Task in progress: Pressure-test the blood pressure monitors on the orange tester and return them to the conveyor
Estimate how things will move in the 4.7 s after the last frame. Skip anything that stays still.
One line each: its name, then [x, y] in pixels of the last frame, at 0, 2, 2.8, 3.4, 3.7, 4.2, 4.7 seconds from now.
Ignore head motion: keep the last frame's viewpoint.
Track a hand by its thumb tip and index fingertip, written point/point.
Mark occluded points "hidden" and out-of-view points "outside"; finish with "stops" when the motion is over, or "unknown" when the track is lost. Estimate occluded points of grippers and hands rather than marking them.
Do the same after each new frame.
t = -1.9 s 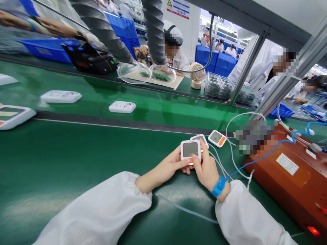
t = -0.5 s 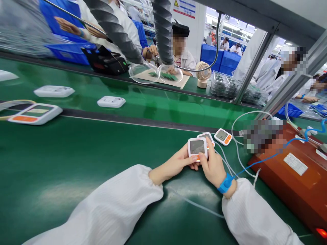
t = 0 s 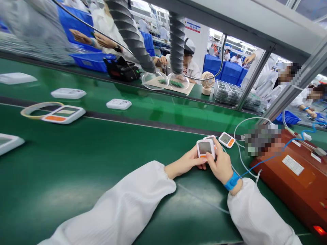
white blood pressure monitor with orange buttons: [205, 150] [231, 161] stops
thin grey air tube: [203, 200] [212, 192] [198, 157] hidden hidden hidden hidden
right hand: [209, 153]/[212, 138] [190, 167]/[191, 166] [195, 158]/[195, 157] [198, 160]/[199, 159] [197, 161]/[198, 162] [197, 161]/[197, 163] [201, 162]/[198, 161]

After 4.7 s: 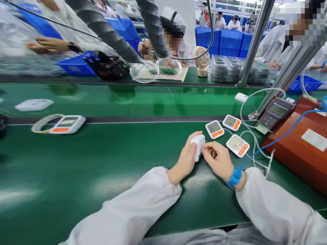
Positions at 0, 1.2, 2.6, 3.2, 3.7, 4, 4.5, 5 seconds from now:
left hand: [194, 142]/[200, 133] [198, 145]/[203, 135] [199, 143]/[196, 130] [202, 148]/[206, 135] [202, 153]/[206, 133] stops
right hand: [203, 150]/[200, 150] [205, 151]/[203, 155] [206, 148]/[206, 146] [204, 147]/[208, 134] stops

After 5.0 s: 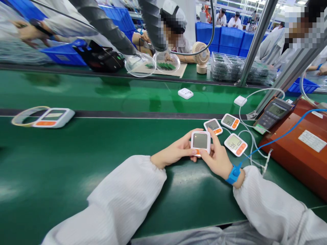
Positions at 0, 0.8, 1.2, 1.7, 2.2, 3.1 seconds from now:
left hand: [200, 151]/[204, 130] [200, 152]/[204, 131] [200, 152]/[204, 131] [203, 154]/[196, 125] [197, 144]/[201, 130] [204, 146]/[200, 136]
right hand: [200, 152]/[206, 130] [200, 152]/[206, 130] [200, 152]/[206, 130] [193, 161]/[198, 135] [201, 148]/[200, 147] [207, 144]/[206, 144]

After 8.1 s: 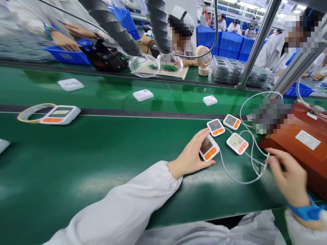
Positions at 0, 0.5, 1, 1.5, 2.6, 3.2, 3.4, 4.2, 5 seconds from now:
thin grey air tube: [236, 181] [228, 186] [230, 187] [230, 190] stops
left hand: [215, 162]/[211, 131] [215, 171]/[214, 135] [210, 156]/[209, 130] [210, 158]/[213, 135] [213, 151]/[208, 130] stops

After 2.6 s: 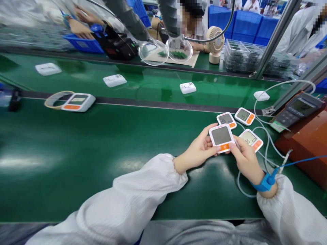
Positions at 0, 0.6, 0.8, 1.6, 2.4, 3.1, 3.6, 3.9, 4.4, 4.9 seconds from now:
left hand: [223, 149]/[218, 124] [224, 151]/[220, 128] [224, 151]/[220, 128] [224, 152]/[221, 128] [223, 150]/[221, 129] [224, 153]/[221, 129] [224, 159]/[220, 129] stops

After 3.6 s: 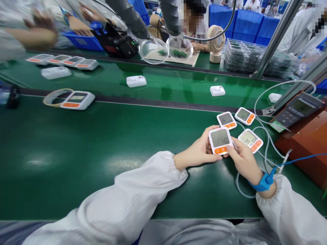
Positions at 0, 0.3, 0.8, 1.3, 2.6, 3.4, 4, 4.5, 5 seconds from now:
white blood pressure monitor with orange buttons: [221, 142] [221, 141] [221, 141] [221, 141] [219, 147] [220, 150] [220, 148] stops
left hand: [224, 159]/[221, 129] [224, 159]/[220, 128] [223, 159]/[220, 128] [224, 158]/[220, 128] [222, 148]/[226, 130] [225, 154]/[229, 134] [223, 153]/[228, 133] [225, 155]/[229, 135] [226, 159]/[226, 137]
right hand: [226, 146]/[221, 138] [225, 146]/[221, 138] [225, 146]/[221, 138] [226, 145]/[221, 138] [227, 147]/[225, 151] stops

